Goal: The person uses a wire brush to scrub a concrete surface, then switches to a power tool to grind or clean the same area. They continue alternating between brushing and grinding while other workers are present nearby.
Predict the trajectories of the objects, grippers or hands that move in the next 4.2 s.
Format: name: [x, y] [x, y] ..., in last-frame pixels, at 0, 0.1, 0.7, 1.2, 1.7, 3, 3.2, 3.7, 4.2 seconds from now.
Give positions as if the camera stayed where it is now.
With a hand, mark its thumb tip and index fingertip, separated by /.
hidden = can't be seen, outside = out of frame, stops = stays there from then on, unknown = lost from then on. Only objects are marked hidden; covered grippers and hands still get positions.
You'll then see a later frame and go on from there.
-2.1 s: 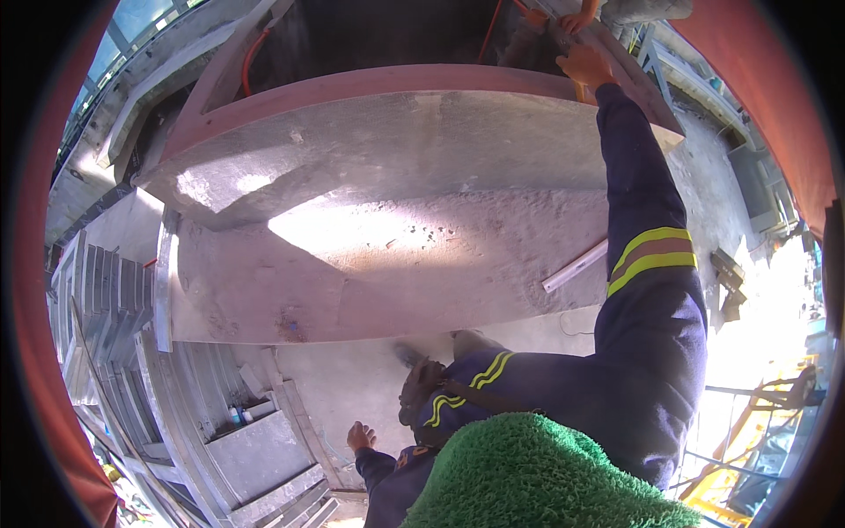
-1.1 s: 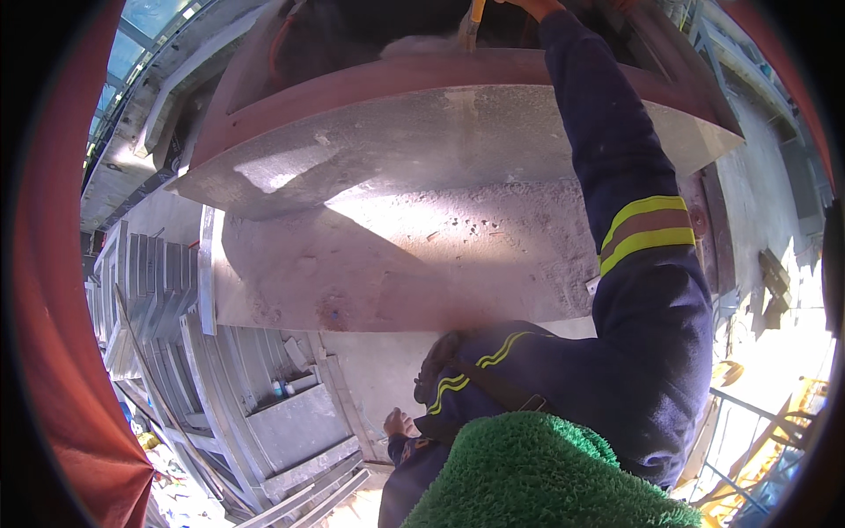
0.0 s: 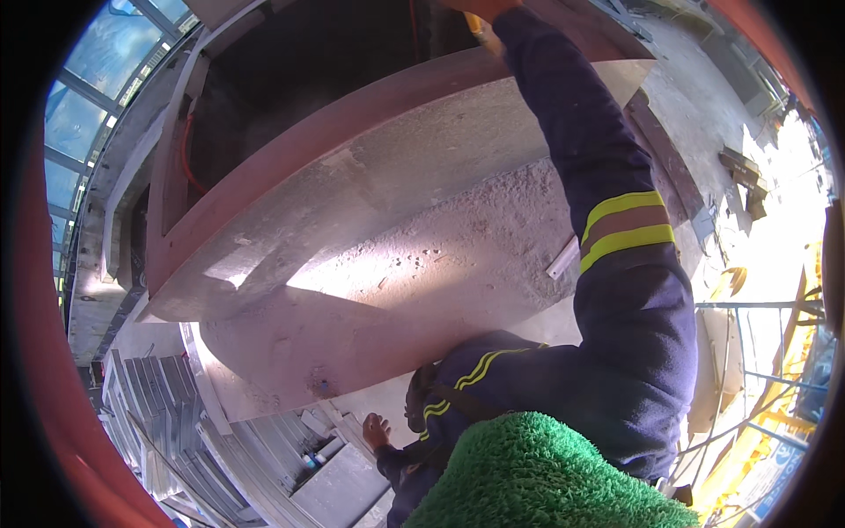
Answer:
yellow-handled paintbrush: [475, 24] [454, 36] [357, 106] [310, 73] [254, 103] [379, 51] [401, 46] [330, 108] [209, 129]
left hand: [371, 416]/[371, 415] [384, 423]/[385, 423] [377, 418]/[379, 417] [358, 444]/[364, 444] [333, 419]/[339, 419] [338, 382]/[340, 384] [337, 406]/[341, 407] [362, 439]/[366, 441] [386, 446]/[391, 445]
right hand: outside outside [303, 85]/[318, 74] [274, 43]/[303, 29] [229, 89]/[254, 64] [332, 36]/[350, 22] [355, 35]/[372, 27] [299, 111]/[310, 100] [185, 109]/[201, 99]

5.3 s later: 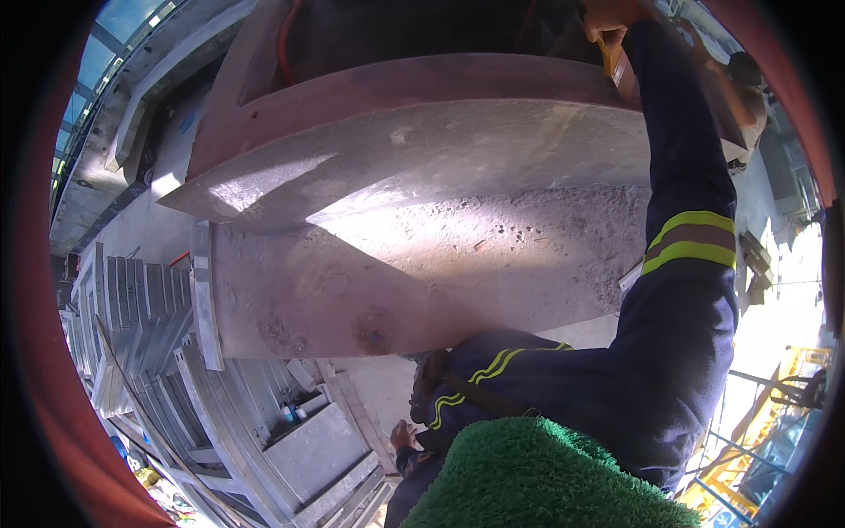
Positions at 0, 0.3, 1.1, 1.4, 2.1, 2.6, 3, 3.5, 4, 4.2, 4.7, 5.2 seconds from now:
yellow-handled paintbrush: [611, 58] [524, 59] [357, 68] [292, 17] [275, 45] [337, 21] [341, 75] [199, 132] [174, 159] [150, 152] [273, 63] hidden
left hand: [401, 419]/[403, 419] [387, 406]/[389, 406] [391, 411]/[393, 411] [392, 411]/[394, 410] [387, 416]/[390, 415] [394, 415]/[397, 414] [397, 413]/[401, 413] [345, 399]/[350, 399] [320, 395]/[327, 396] [319, 393]/[326, 394] [318, 398]/[325, 397] [328, 410]/[334, 411]
right hand: [585, 34]/[585, 26] [495, 42]/[497, 35] [310, 40]/[328, 34] outside [245, 19]/[260, 15] outside [300, 54]/[302, 44] [174, 126]/[182, 110] [148, 148]/[156, 135] [129, 133]/[139, 120] [240, 63]/[233, 57] [126, 194]/[122, 190]

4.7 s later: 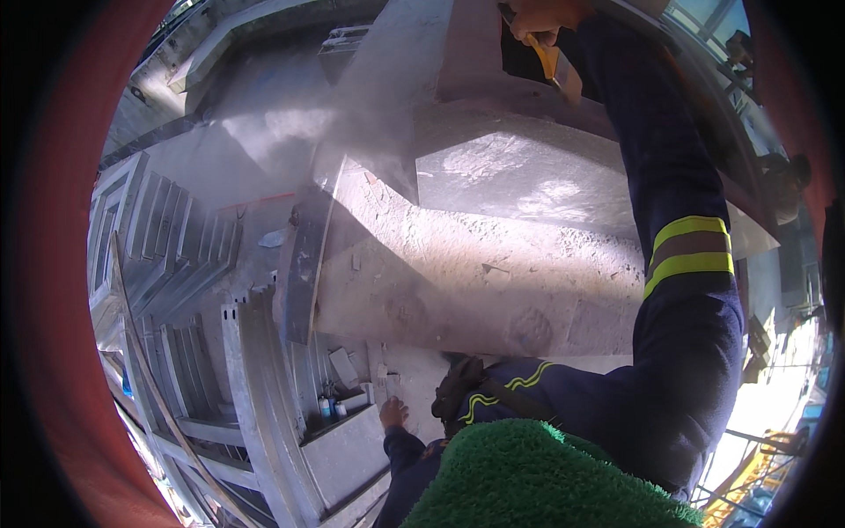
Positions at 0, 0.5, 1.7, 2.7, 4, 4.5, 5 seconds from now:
yellow-handled paintbrush: [549, 59] hidden [553, 256] [554, 265] [504, 403] [595, 460] [628, 525]
left hand: [393, 397]/[398, 397] [401, 411]/[402, 413] [434, 463]/[427, 461] [465, 472]/[460, 469] [436, 433]/[434, 435] [481, 420]/[474, 417] [572, 412]/[564, 408]
right hand: [515, 36]/[506, 26] [425, 61]/[424, 52] [547, 265]/[549, 251] [537, 271]/[539, 264] [510, 416]/[510, 406] [584, 468]/[581, 466] outside

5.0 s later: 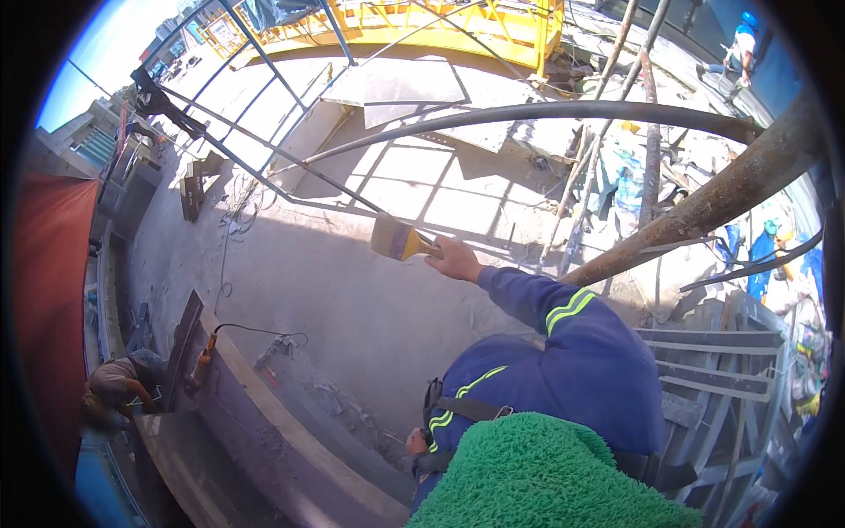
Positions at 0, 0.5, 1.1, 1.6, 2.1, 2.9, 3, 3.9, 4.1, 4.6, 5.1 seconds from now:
yellow-handled paintbrush: [404, 242] [524, 278] [547, 302] [557, 295] [528, 298] [268, 331] [253, 340] [259, 451] [273, 461] stops
left hand: [417, 424]/[422, 428] [385, 388]/[386, 392] [364, 366]/[364, 370] [359, 409]/[360, 412] [364, 411]/[370, 414] [315, 380]/[321, 382] [298, 373]/[307, 374] [268, 445]/[276, 446] [282, 457]/[292, 457] [283, 454]/[295, 464] [266, 419]/[277, 435]
right hand: [429, 260]/[438, 249] [525, 301]/[534, 302] [539, 327]/[549, 330] [548, 318]/[557, 325] [521, 285]/[512, 293] [287, 326]/[299, 319] [272, 334]/[285, 329] [286, 308]/[291, 301] [230, 344]/[229, 344] [115, 370]/[114, 369] [131, 328]/[130, 324]

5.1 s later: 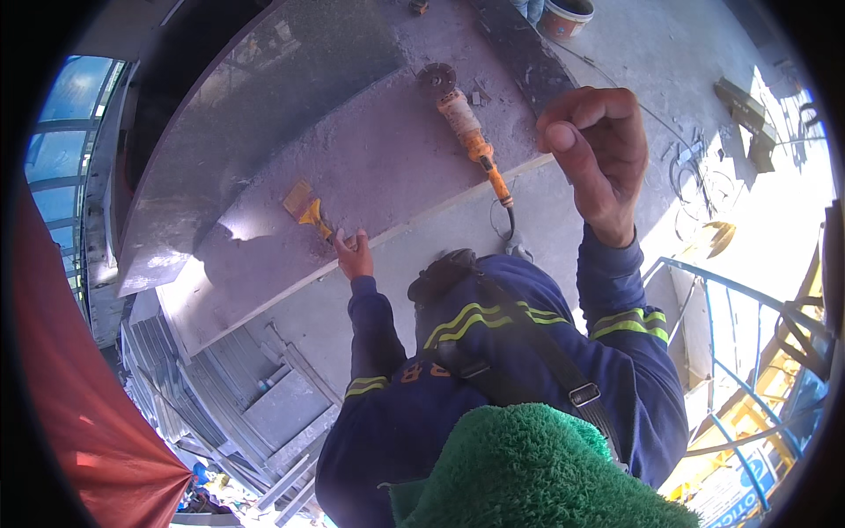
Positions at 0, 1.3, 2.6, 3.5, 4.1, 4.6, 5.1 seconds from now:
left hand: [362, 231]/[342, 230] [399, 215]/[371, 220] [393, 214]/[366, 221] [403, 217]/[370, 220] stops
right hand: [551, 136]/[572, 123] [528, 229]/[527, 216] [514, 241]/[516, 226] [595, 196]/[612, 188] [561, 161]/[586, 132] [560, 163]/[586, 134] unknown

